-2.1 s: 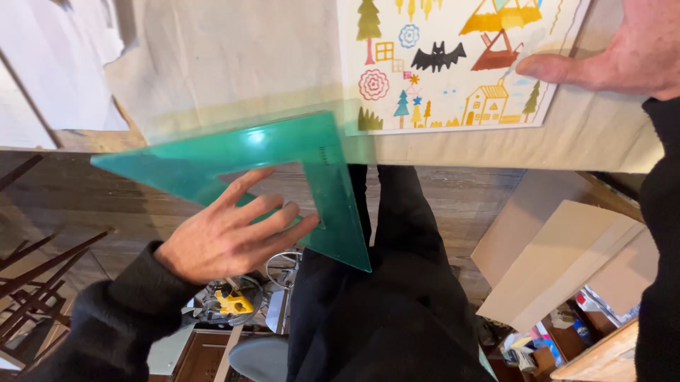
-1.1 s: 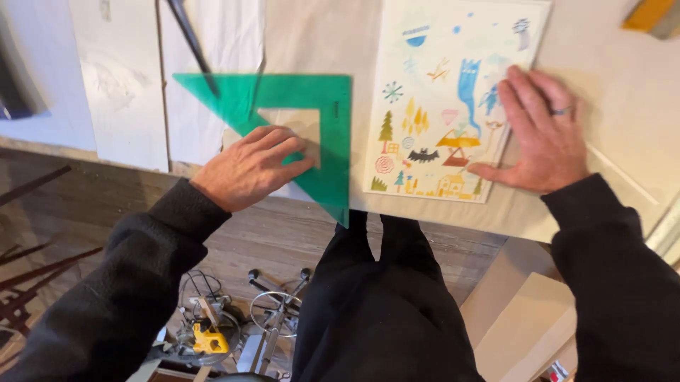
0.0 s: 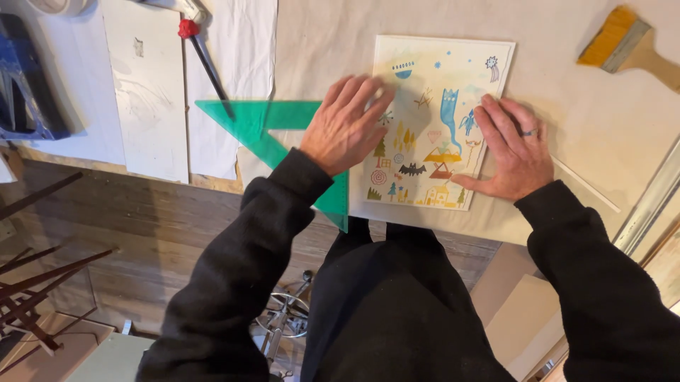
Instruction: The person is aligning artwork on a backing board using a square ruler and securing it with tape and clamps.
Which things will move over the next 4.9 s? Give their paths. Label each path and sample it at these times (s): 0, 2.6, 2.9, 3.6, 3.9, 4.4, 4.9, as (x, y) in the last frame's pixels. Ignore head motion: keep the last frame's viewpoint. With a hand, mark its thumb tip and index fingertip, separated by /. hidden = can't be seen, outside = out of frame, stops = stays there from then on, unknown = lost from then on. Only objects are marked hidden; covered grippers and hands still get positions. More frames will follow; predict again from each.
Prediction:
watercolor artwork with bat and blue cat: (433, 122) (431, 138) (424, 135) stops
left hand: (383, 127)/(392, 87) (365, 159)/(383, 87) (363, 159)/(380, 84) (359, 163)/(387, 74) (360, 163)/(388, 77) stops

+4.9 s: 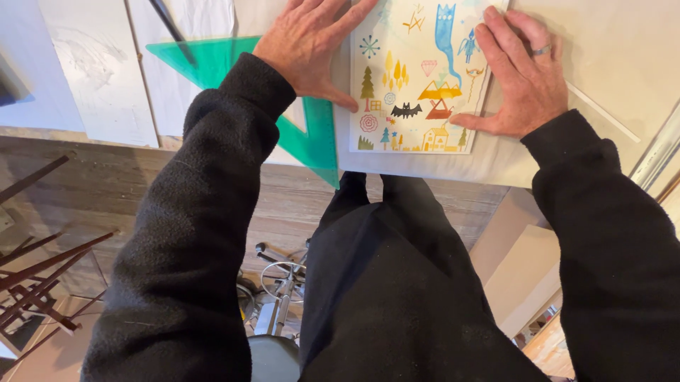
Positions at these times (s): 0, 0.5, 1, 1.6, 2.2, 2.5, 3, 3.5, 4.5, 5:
left hand: (349, 105)/outside (349, 105)/outside (355, 101)/(376, 61) (390, 134)/(395, 80) (384, 132)/(389, 77) (383, 131)/(388, 79) (386, 139)/(391, 79) (388, 140)/(392, 80) (379, 130)/(385, 74) (380, 128)/(385, 73)
right hand: (446, 111)/(477, 27) (444, 112)/(474, 27) (447, 118)/(473, 33) (455, 126)/(483, 36) (448, 110)/(475, 34) (448, 116)/(478, 36) (450, 116)/(481, 41) (450, 119)/(483, 41) (445, 113)/(477, 40) (449, 141)/(478, 40)

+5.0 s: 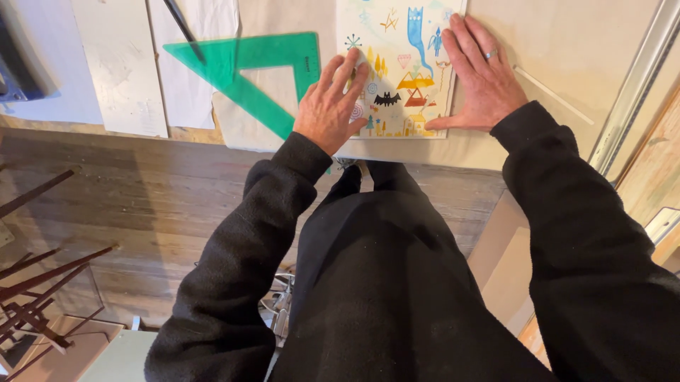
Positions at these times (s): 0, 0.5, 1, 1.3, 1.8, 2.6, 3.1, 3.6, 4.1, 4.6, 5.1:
watercolor artwork with bat and blue cat: (396, 55) (400, 58) (400, 59) (401, 58) (404, 46) (388, 70) (400, 73) (400, 62) (402, 65) (399, 61) (397, 57)
left hand: (363, 117)/(365, 62) (353, 121)/(368, 58) (355, 119)/(369, 58) (354, 118)/(368, 57) (355, 121)/(370, 53) (354, 85)/(357, 32) (352, 102)/(365, 15) (354, 105)/(359, 31) (347, 114)/(359, 28) (343, 109)/(354, 24) (341, 112)/(356, 26)
right hand: (425, 126)/(446, 30) (427, 123)/(451, 29) (429, 128)/(453, 28) (429, 127)/(454, 27) (428, 130)/(458, 23) (405, 102)/(428, 65) (420, 99)/(445, 57) (426, 99)/(449, 39) (437, 120)/(453, 35) (435, 119)/(451, 30) (434, 117)/(448, 30)

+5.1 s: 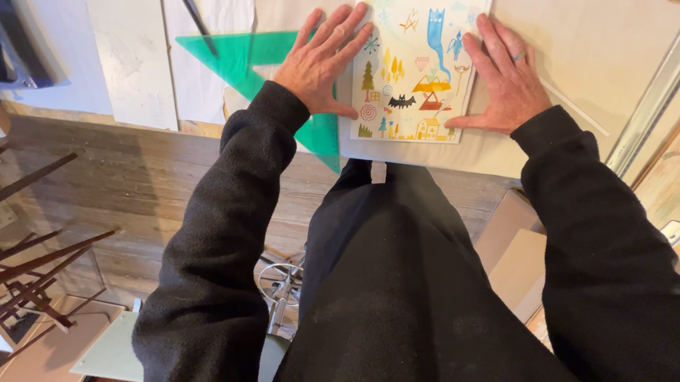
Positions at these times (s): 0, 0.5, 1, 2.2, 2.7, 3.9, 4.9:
watercolor artwork with bat and blue cat: (413, 58) (415, 60) (413, 61) (417, 59) (412, 58) (449, 33) (356, 107)
left hand: (351, 111)/(374, 24) (349, 113)/(373, 28) (347, 115)/(374, 29) (347, 116)/(373, 30) (346, 117)/(372, 30) (370, 61)/(363, 26) (304, 127)/(289, 107)
right hand: (446, 122)/(467, 35) (444, 125)/(463, 40) (443, 126)/(461, 43) (444, 127)/(463, 42) (442, 127)/(461, 42) (436, 71)/(444, 34) outside

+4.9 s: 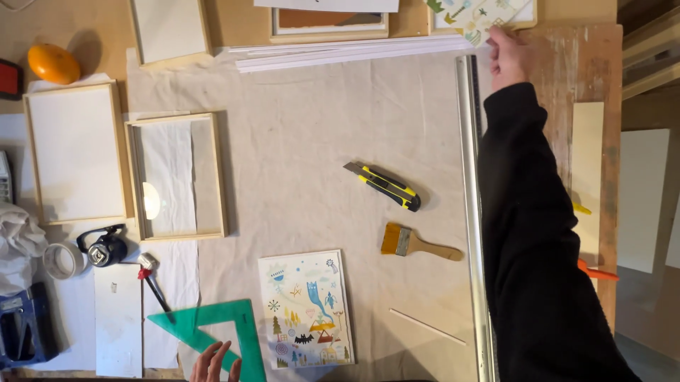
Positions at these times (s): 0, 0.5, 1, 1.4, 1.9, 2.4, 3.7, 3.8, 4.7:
watercolor artwork with green plants and pipes: (478, 13) outside (439, 99) (231, 215) (232, 227) (226, 230) (224, 234) (223, 233) (204, 235)
left hand: (241, 358)/(228, 344) (216, 333)/(202, 313) (194, 336)/(179, 324) (208, 313)/(208, 299) (210, 300)/(218, 295) (211, 298)/(219, 292) (217, 300)/(217, 288) stops
right hand: (493, 28)/(495, 30) (539, 29)/(544, 21) (477, 150)/(490, 136) (263, 264)/(268, 246) (258, 269)/(264, 249) (251, 271)/(258, 251) (251, 273)/(258, 252) (250, 272)/(258, 251) (233, 272)/(241, 248)

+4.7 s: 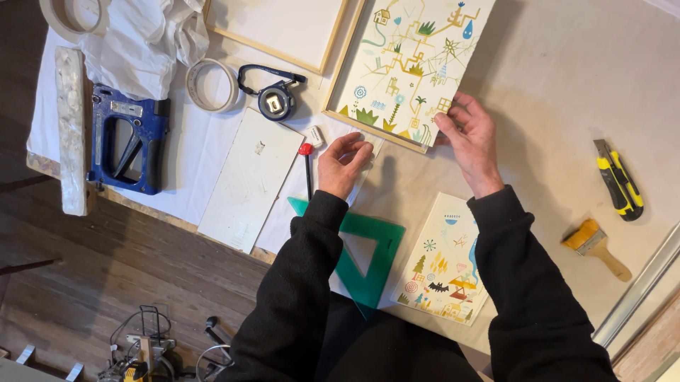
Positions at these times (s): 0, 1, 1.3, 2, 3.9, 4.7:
watercolor artwork with green plants and pipes: (414, 58) (403, 54) (403, 54) (401, 56) hidden hidden
left hand: (373, 147)/(360, 135) (371, 145)/(359, 135) (372, 144)/(359, 134) (369, 143)/(357, 133) (382, 270)/(367, 246) (411, 305)/(414, 292)
right hand: (439, 115)/(449, 93) (430, 109)/(439, 87) (428, 109)/(438, 87) (426, 111)/(436, 90) outside (541, 340)/(548, 325)

